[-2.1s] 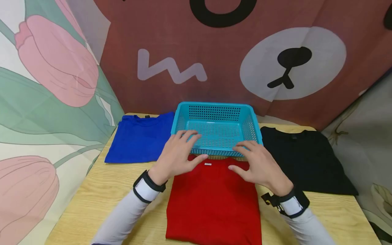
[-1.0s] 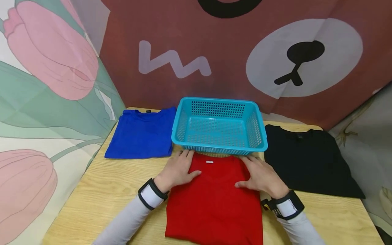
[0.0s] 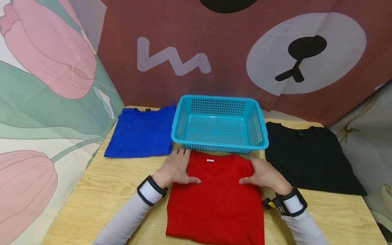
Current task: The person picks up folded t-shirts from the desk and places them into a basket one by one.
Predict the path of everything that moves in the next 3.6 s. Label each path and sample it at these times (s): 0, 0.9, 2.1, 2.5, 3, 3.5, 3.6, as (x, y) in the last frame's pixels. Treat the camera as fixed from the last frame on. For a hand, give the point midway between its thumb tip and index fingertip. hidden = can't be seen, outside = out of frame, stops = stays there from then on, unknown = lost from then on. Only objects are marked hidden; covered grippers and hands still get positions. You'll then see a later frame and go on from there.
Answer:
red folded t-shirt: (216, 199) (215, 201) (220, 186) (224, 173) (226, 167) (222, 151) (222, 146)
left hand: (197, 164) (191, 166) (192, 159) (192, 149) (193, 141) (187, 119) (188, 114)
right hand: (242, 172) (247, 184) (257, 171) (260, 164) (261, 156) (261, 136) (262, 131)

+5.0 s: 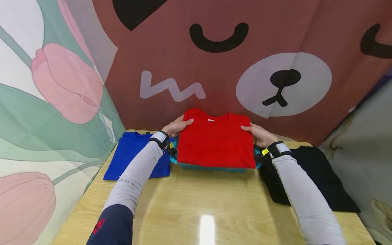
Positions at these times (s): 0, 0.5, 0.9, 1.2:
left hand: (194, 117) (195, 125) (193, 129) (191, 123)
right hand: (242, 125) (239, 132) (240, 135) (242, 135)

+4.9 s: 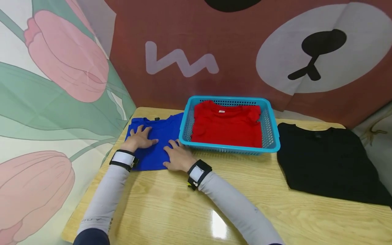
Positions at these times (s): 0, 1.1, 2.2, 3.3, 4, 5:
blue folded t-shirt: (152, 144) (153, 165) (156, 189) (179, 196) (205, 199) (217, 201)
left hand: (154, 133) (134, 140) (140, 159) (165, 164) (188, 164) (197, 169)
right hand: (164, 156) (164, 182) (168, 206) (191, 201) (217, 204) (254, 168)

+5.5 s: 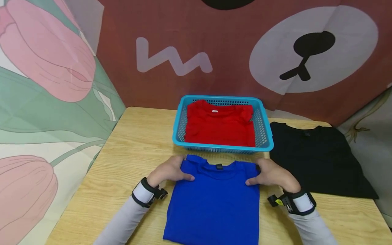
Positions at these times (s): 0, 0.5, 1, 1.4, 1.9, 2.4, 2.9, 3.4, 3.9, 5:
blue folded t-shirt: (214, 203) (214, 202) (215, 203) (217, 203) (220, 201) (224, 195) (224, 171) (223, 142) (223, 124) (221, 124)
left hand: (195, 171) (189, 183) (194, 189) (196, 182) (194, 182) (193, 172) (192, 142) (193, 119) (197, 107) (196, 113)
right hand: (248, 175) (249, 182) (243, 193) (245, 190) (250, 188) (259, 175) (263, 147) (258, 121) (256, 104) (252, 114)

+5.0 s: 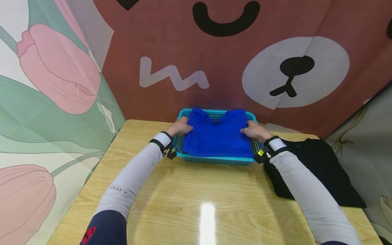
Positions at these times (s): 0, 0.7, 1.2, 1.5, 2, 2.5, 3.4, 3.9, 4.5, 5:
black folded t-shirt: (314, 171) (314, 171) (314, 171) (314, 171) (314, 171) (314, 171) (300, 169) (300, 177) (299, 193) (297, 203)
left hand: (194, 125) (195, 128) (200, 150) (215, 150) (264, 169) (287, 193) (286, 201) (284, 214) (283, 230) (284, 220)
right hand: (246, 126) (244, 131) (240, 146) (252, 140) (281, 146) (301, 150) (305, 158) (304, 166) (303, 179) (300, 187)

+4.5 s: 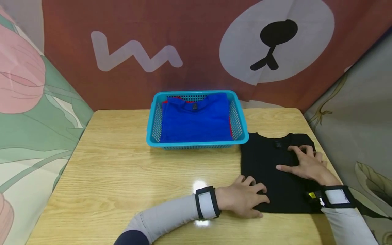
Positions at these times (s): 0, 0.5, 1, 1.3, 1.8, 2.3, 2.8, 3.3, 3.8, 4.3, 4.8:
black folded t-shirt: (283, 174) (283, 184) (280, 190) (275, 194) (267, 197) (257, 197) (247, 198) (236, 199) (222, 200) (207, 201) (201, 198)
left hand: (269, 212) (270, 203) unknown
right hand: (286, 157) (284, 166) (282, 171) (277, 174) (269, 176) (265, 178) (261, 167) (254, 169) (244, 172) (232, 174) (233, 169)

